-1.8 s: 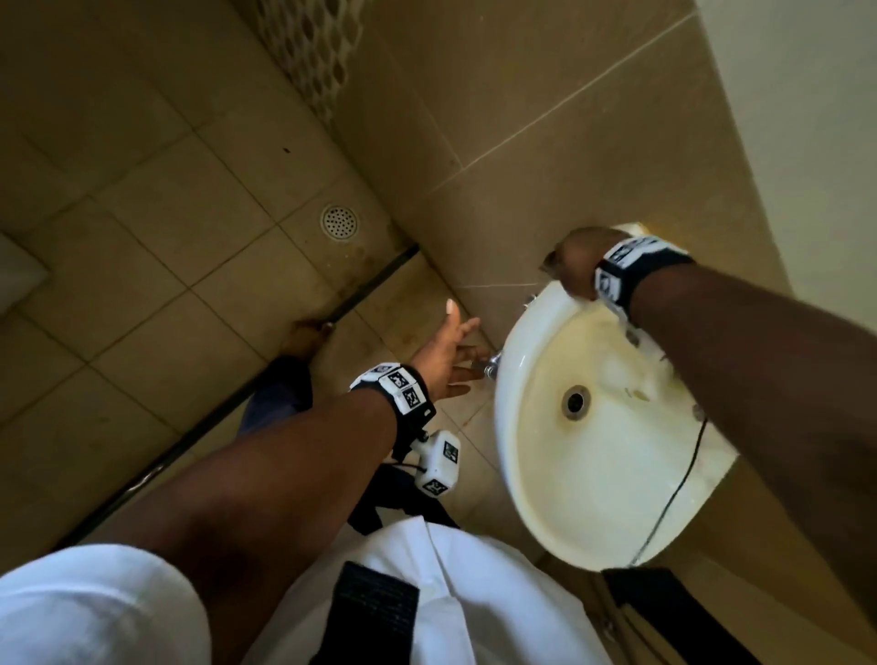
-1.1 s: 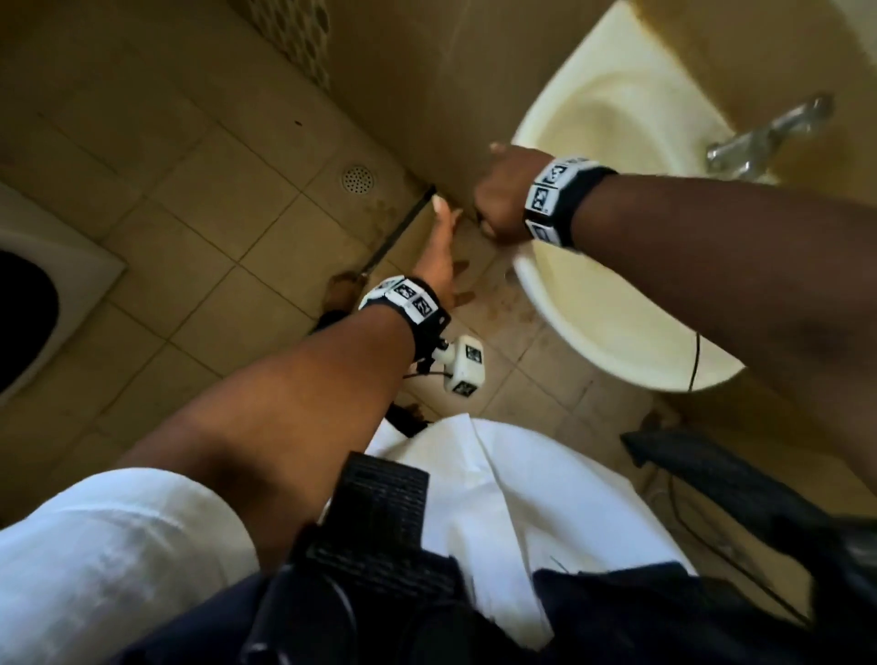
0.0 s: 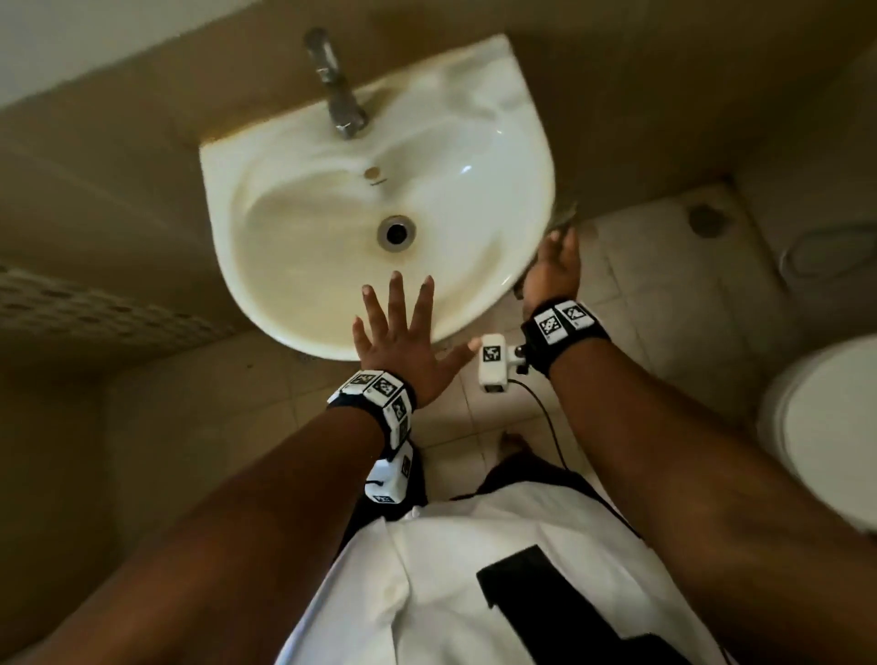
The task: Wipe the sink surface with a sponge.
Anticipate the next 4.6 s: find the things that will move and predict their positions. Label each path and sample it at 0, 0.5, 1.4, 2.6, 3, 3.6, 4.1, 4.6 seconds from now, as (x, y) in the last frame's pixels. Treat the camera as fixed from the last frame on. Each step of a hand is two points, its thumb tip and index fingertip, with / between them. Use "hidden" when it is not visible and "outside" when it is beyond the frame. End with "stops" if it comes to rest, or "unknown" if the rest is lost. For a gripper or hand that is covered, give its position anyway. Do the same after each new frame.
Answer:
olive-brown scouring sponge pad: (545, 247) (545, 254) (552, 178) (545, 203) (550, 193) (543, 176) (461, 243) (375, 314)
left hand: (478, 344)/(427, 281) (526, 328)/(523, 237) (559, 229)/(534, 144) (550, 226)/(528, 157) (550, 226)/(529, 162) (541, 237)/(518, 181) (391, 307)/(378, 259) (344, 325)/(337, 277)
right hand: (555, 232)/(571, 216) (550, 213)/(546, 210) (551, 144)/(535, 151) (532, 171)/(529, 175) (553, 160)/(545, 170) (539, 167)/(545, 133) (468, 267)/(467, 263) (362, 303)/(397, 315)

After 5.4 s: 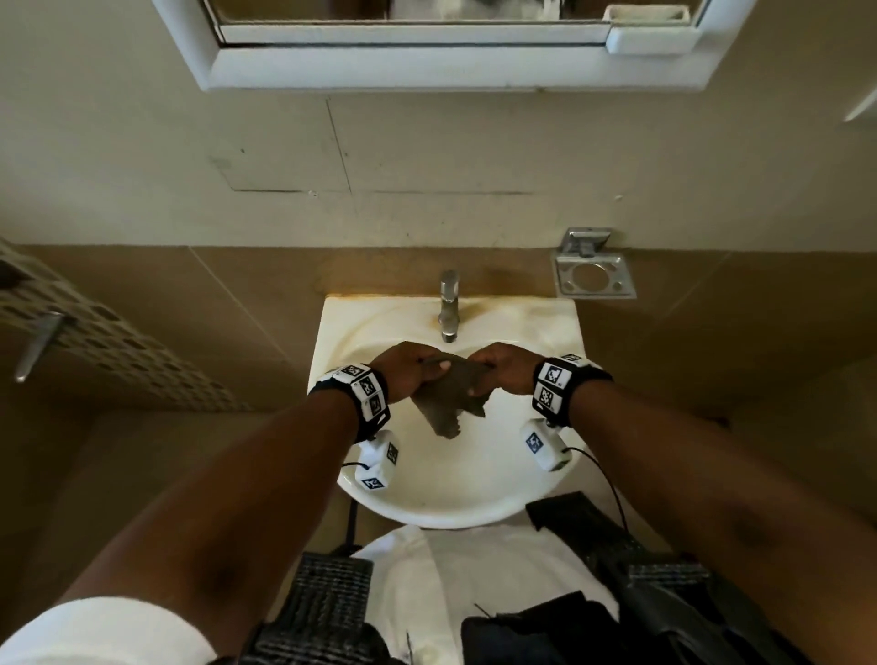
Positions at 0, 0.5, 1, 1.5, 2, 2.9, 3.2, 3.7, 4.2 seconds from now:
olive-brown scouring sponge pad: (449, 392) (438, 343) (433, 346) (434, 340) (450, 386) (501, 314) (553, 316) (519, 315) (545, 343)
left hand: (450, 366)/(455, 373) (426, 303)/(429, 323) (407, 359)/(413, 313) (389, 326)/(399, 319) (432, 372)/(437, 348) (380, 387)/(350, 341) (372, 385)/(330, 351) (362, 398)/(335, 346) (360, 396)/(338, 345)
right hand: (471, 393)/(469, 386) (463, 321)/(463, 324) (452, 346)/(449, 317) (475, 333)/(449, 333) (465, 385)/(468, 380) (460, 363)/(465, 310) (506, 363)/(530, 306) (513, 346)/(502, 304) (543, 392)/(530, 328)

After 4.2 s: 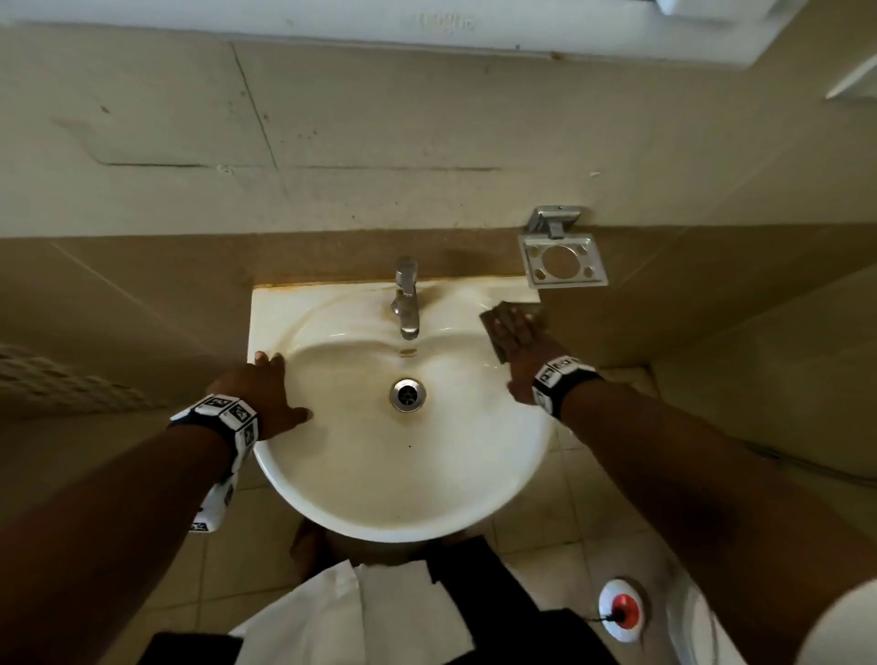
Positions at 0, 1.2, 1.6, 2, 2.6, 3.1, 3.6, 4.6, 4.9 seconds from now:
olive-brown scouring sponge pad: (510, 329) (344, 457) (434, 382) (332, 454) (264, 391) (246, 343) (233, 338) (487, 501) (518, 475)
left hand: (312, 407)/(276, 347) (251, 404)/(269, 347) (245, 405)/(269, 346) (246, 400)/(268, 344) (235, 385)/(231, 348) (224, 410)/(246, 391) (197, 404)/(202, 391) (405, 523)/(366, 464) (409, 520)/(377, 466)
right hand: (509, 379)/(495, 314) (359, 493)/(343, 453) (395, 431)/(414, 399) (355, 493)/(321, 452) (249, 458)/(244, 417) (253, 395)/(233, 372) (244, 390)/(245, 390) (517, 522)/(491, 519) (538, 496)/(515, 491)

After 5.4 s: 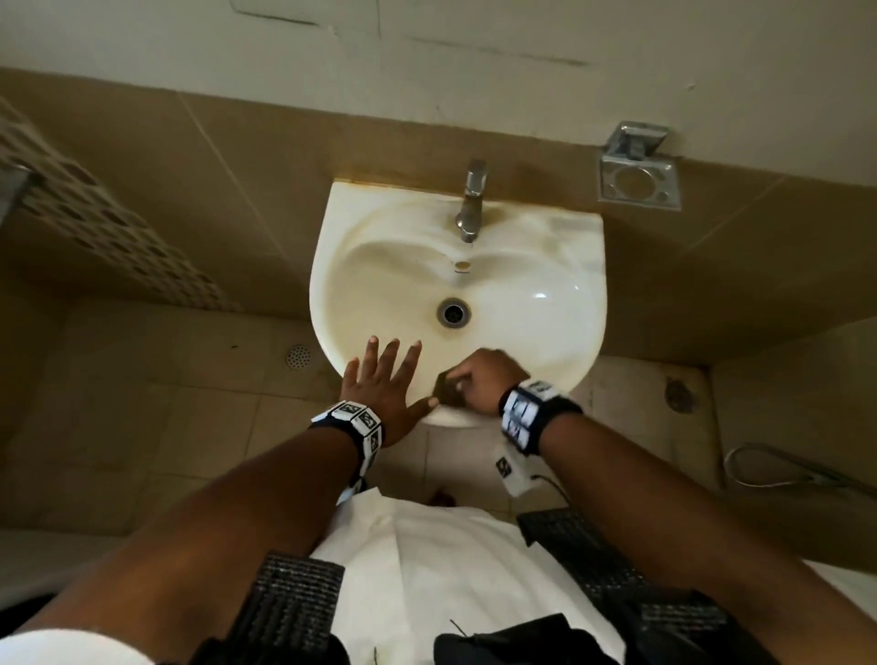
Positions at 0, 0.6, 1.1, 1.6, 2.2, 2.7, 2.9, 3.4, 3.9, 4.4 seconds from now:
olive-brown scouring sponge pad: (449, 388) (452, 264) (458, 292) (452, 264) (354, 295) (336, 270) (329, 203) (340, 305) (543, 322) (668, 332)
left hand: (433, 396)/(414, 340) (351, 304)/(346, 241) (361, 305)/(360, 247) (358, 305)/(354, 237) (326, 264)/(329, 214) (324, 239)/(324, 206) (309, 207)/(319, 192) (362, 252)/(363, 237) (556, 288)/(552, 299) (691, 308)/(709, 291)
right hand: (458, 386)/(444, 392) (463, 251)/(454, 264) (487, 281)/(479, 291) (470, 250)/(471, 262) (349, 299)/(353, 291) (336, 260)/(340, 260) (308, 224)/(323, 210) (340, 309)/(335, 306) (541, 327)/(524, 322) (692, 305)/(695, 273)

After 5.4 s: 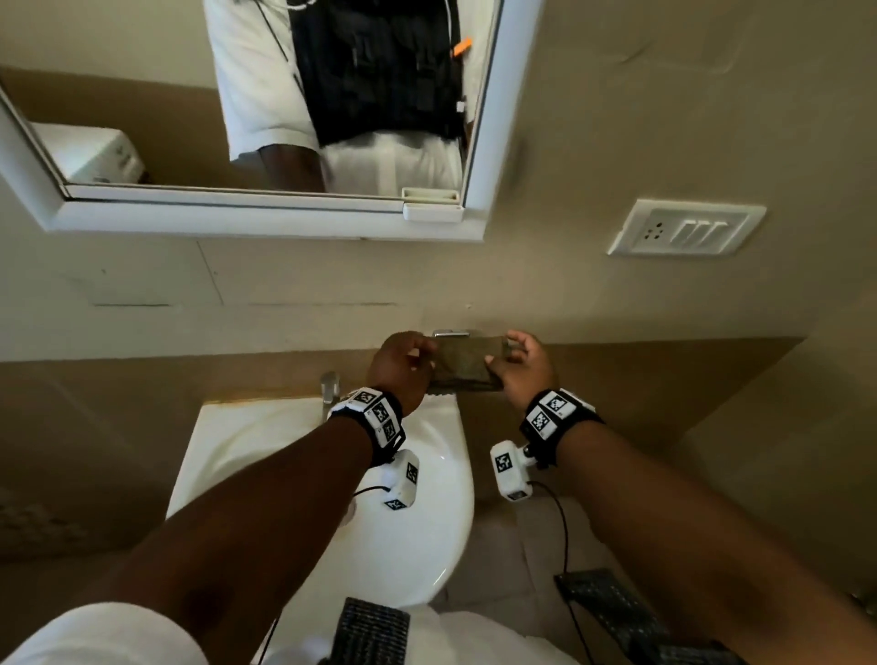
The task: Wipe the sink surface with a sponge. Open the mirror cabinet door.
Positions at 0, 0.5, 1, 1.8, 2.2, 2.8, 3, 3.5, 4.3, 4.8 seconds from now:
mirror cabinet door: (260, 96) (260, 96) outside outside hidden hidden hidden hidden hidden hidden
left hand: (428, 361)/(435, 351) (465, 383)/(454, 373) (487, 247)/(472, 219) (479, 271)/(463, 177) unknown
right hand: (485, 358)/(502, 335) (479, 358)/(481, 359) (493, 199)/(503, 214) (479, 175)/(506, 83) unknown

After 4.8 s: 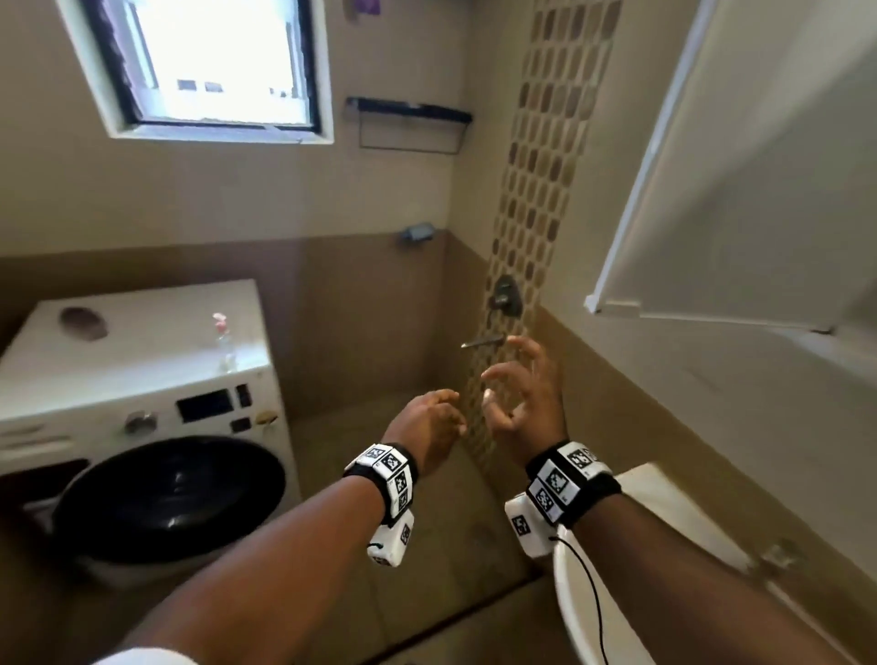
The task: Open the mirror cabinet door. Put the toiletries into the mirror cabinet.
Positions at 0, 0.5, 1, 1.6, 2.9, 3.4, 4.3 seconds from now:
small clear bottle with pink pump: (225, 343) (225, 343) (225, 343) (223, 333) (257, 329) (359, 371) (682, 488)
pink shower gel bottle: (84, 324) (84, 324) (84, 324) (84, 324) (133, 303) (305, 341) (576, 447)
left hand: (459, 425)/(463, 418) (281, 407)/(282, 378) (133, 382)/(153, 365) (162, 339)/(156, 346) (152, 322)/(142, 303) (311, 365)/(325, 324) (580, 461)/(620, 417)
right hand: (491, 400)/(486, 382) (306, 385)/(292, 384) (175, 368)/(168, 363) (207, 332)/(221, 328) (243, 317)/(254, 322) (353, 350)/(367, 351) (633, 474)/(687, 446)

